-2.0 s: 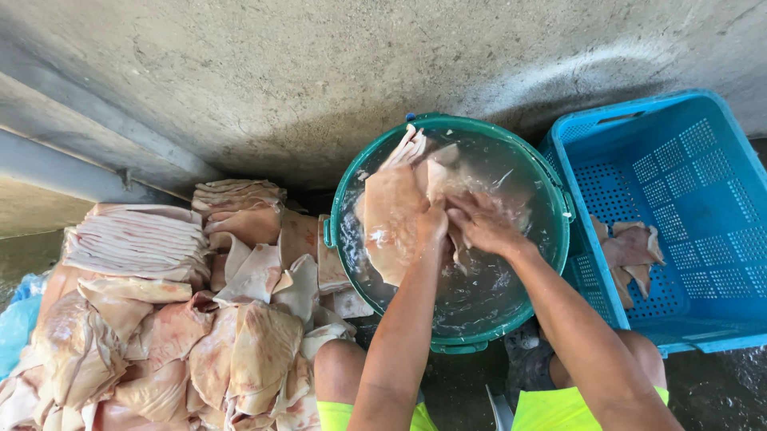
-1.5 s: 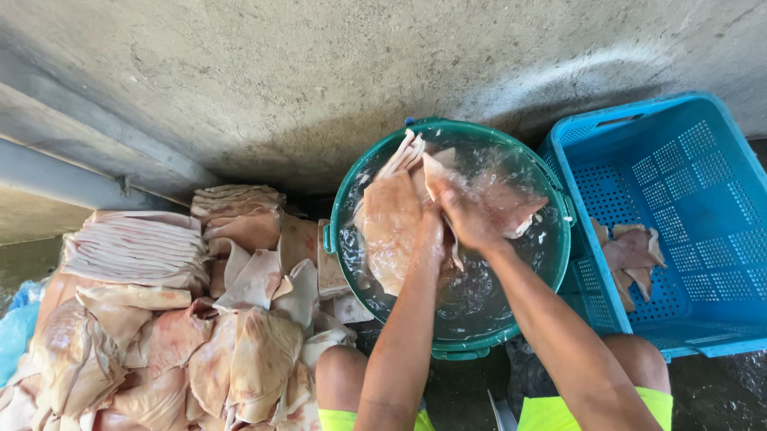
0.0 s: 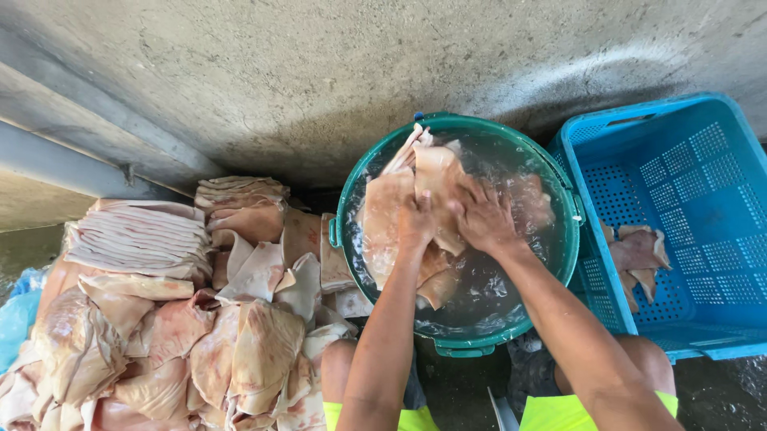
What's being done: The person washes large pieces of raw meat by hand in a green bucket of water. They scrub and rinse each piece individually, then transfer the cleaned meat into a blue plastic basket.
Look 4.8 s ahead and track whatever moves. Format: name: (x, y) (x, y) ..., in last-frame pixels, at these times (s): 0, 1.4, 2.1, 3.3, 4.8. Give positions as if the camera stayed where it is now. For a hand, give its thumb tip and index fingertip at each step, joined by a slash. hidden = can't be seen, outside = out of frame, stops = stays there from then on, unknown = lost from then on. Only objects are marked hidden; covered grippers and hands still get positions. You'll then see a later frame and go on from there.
bundle of pale pork skin sheets: (436, 204) (421, 234) (455, 161) (471, 211) (546, 191)
left hand: (429, 201)/(417, 186) (385, 229)/(385, 229) (432, 212)/(410, 164) (455, 218)/(443, 183) (521, 202)/(499, 172)
right hand: (445, 214)/(453, 192) (422, 225)/(426, 215) (459, 197)/(458, 163) (486, 209)/(489, 189) (565, 185)/(567, 161)

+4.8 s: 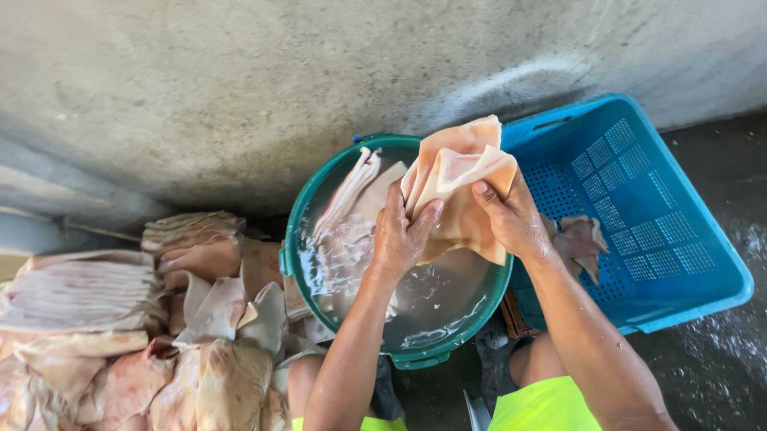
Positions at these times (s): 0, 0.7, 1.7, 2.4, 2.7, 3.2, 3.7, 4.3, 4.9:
bundle of pale pork skin sheets: (461, 189) (642, 196) (558, 206) (571, 206) stops
pink fatty pork skin piece: hidden hidden hidden hidden hidden (432, 216) (428, 217) (389, 231) (390, 244)
left hand: (440, 202)/(418, 177) (620, 200)/(603, 182) (551, 247)/(554, 228) (573, 203)/(578, 191) (547, 163)/(551, 146) (401, 225)/(403, 205) (411, 255)/(399, 227) (369, 245)/(365, 225) (367, 241)/(356, 222)
right hand: (476, 181)/(477, 159) (660, 194)/(672, 178) (558, 232)/(564, 214) (575, 205)/(574, 198) (556, 158)/(553, 153) (414, 229)/(442, 193) (426, 205)/(439, 202) (373, 244)/(368, 215) (392, 202)/(406, 197)

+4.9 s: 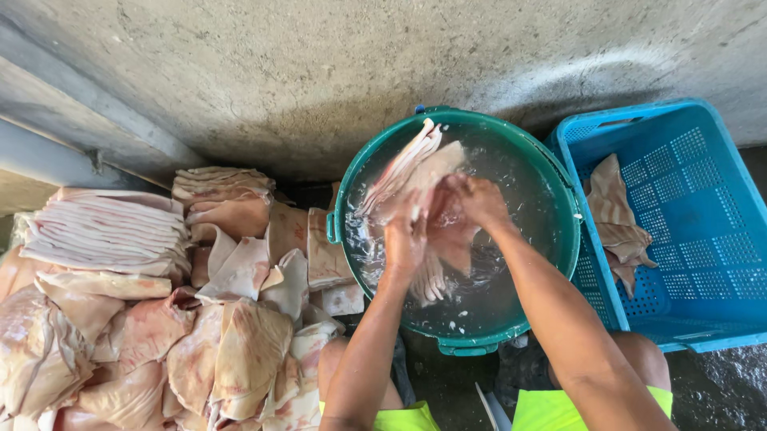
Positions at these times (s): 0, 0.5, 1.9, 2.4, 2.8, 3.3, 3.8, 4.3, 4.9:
pink fatty pork skin piece: (443, 221) (423, 220) (430, 214) (429, 206) (439, 197) (420, 202) (417, 213) (401, 213) (404, 211)
tan ridged pork skin sheet: hidden hidden hidden hidden hidden hidden (492, 172) (451, 220) (455, 238)
left hand: (425, 213)/(416, 192) (425, 233)/(428, 219) (408, 219)/(392, 201) (412, 210)/(402, 189) (408, 204)/(418, 202) (404, 205)/(408, 199) (400, 211)/(404, 203) (404, 213)/(415, 207) (429, 234)/(422, 215)
right hand: (450, 178)/(462, 177) (421, 208)/(412, 190) (429, 203)/(431, 184) (436, 235)/(437, 193) (469, 186)/(454, 184) (481, 239)/(481, 233) (514, 164)/(510, 142) (469, 241)/(463, 230) (437, 191)/(460, 177)

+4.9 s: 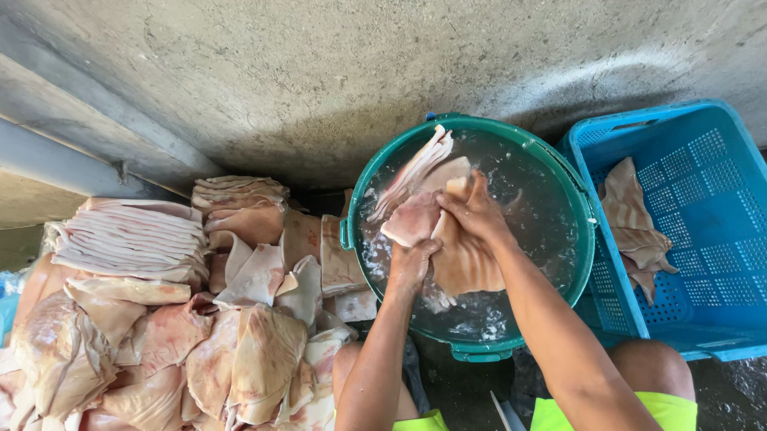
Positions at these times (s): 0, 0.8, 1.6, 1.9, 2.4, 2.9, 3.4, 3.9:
pink fatty pork skin piece: (413, 219) (398, 213) (405, 212) (412, 215) (408, 217) (418, 216) (400, 220) (406, 215)
tan ridged pork skin sheet: (465, 245) (449, 261) (462, 245) (464, 257) (459, 258) (455, 262) (467, 253) (464, 283)
long narrow pork skin strip: (446, 175) (446, 175) (446, 175) (446, 175) (451, 175) (430, 188) (429, 249) (434, 231)
left hand: (438, 242)/(431, 223) (422, 237)/(421, 221) (435, 230)/(430, 217) (447, 240)/(410, 206) (440, 253)/(408, 205) (434, 257)/(411, 207) (413, 226)/(425, 223) (434, 241)/(420, 214)
right hand: (446, 199)/(469, 185) (425, 215)/(436, 185) (462, 204)/(465, 180) (447, 207)/(459, 196) (453, 184)/(474, 149) (457, 194)/(460, 173) (466, 325)/(446, 290) (426, 223)/(424, 202)

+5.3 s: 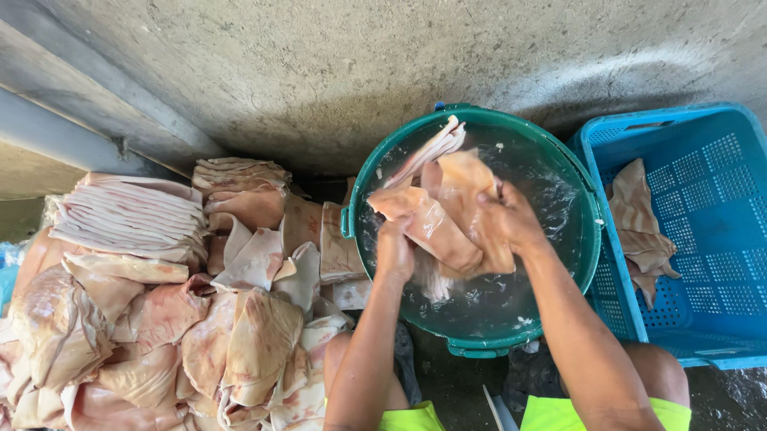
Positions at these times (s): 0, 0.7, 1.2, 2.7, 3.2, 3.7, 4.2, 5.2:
pink fatty pork skin piece: (389, 204) (412, 214) (410, 201) (496, 149) (518, 164) (669, 167) (734, 230) (573, 198)
tan ridged pork skin sheet: (473, 210) (496, 174) (446, 220) (506, 101) (527, 125) (702, 122) outside (588, 198)
long narrow pork skin strip: (431, 227) (425, 250) (428, 262) (501, 197) (523, 204) (673, 214) (763, 255) (588, 201)
left hand: (411, 214)/(417, 201) (410, 211)/(423, 200) (430, 219)/(418, 207) (477, 197)/(471, 154) (502, 196)/(502, 162) (640, 199)/(658, 157) (750, 252)/(766, 230) (582, 218)/(570, 207)
right hand: (479, 194)/(478, 182) (525, 150)/(516, 132) (431, 234)/(427, 202) (511, 186)/(533, 151) (526, 198)/(542, 161) (668, 203)/(704, 182) outside/(752, 238) (593, 218)/(615, 195)

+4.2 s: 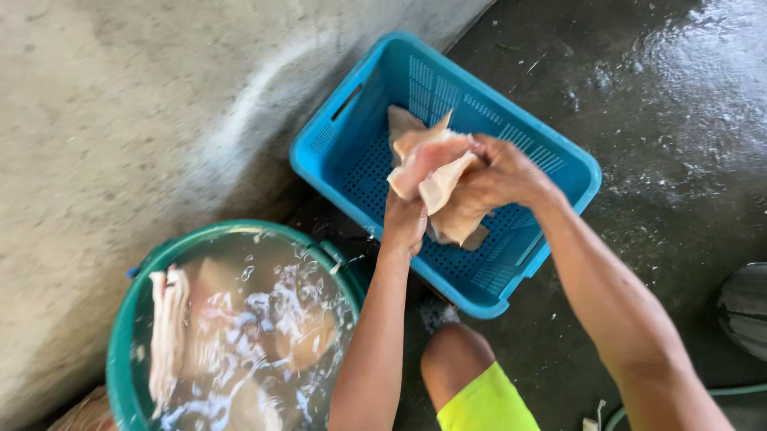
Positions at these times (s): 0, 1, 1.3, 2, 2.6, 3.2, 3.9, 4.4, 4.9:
pink fatty pork skin piece: (425, 162) (367, 165) (368, 164) (357, 170) (357, 170) hidden hidden hidden hidden
tan ridged pork skin sheet: (431, 144) (371, 161) (374, 160) (317, 183) hidden hidden hidden hidden hidden
long narrow pork skin strip: (446, 182) (373, 170) (373, 168) hidden hidden hidden hidden hidden hidden
folded pinkish pork skin piece: (306, 335) (306, 335) (306, 335) (306, 335) (305, 349) (236, 367) (273, 395) (279, 378) (244, 399)
left hand: (441, 181)/(437, 150) (386, 176)/(373, 172) (393, 166)/(370, 151) (314, 209)/(292, 186) (261, 377)/(239, 363) (248, 365)/(266, 337) (277, 385)/(256, 361) (257, 375)/(250, 359) (246, 389)/(228, 362)
right hand: (461, 142)/(447, 148) (390, 172)/(384, 141) (396, 175)/(393, 149) (315, 224)/(296, 204) (323, 376)/(283, 318) outside/(235, 421) (225, 372)/(227, 349) (232, 325)/(243, 289) (225, 401)/(196, 389)

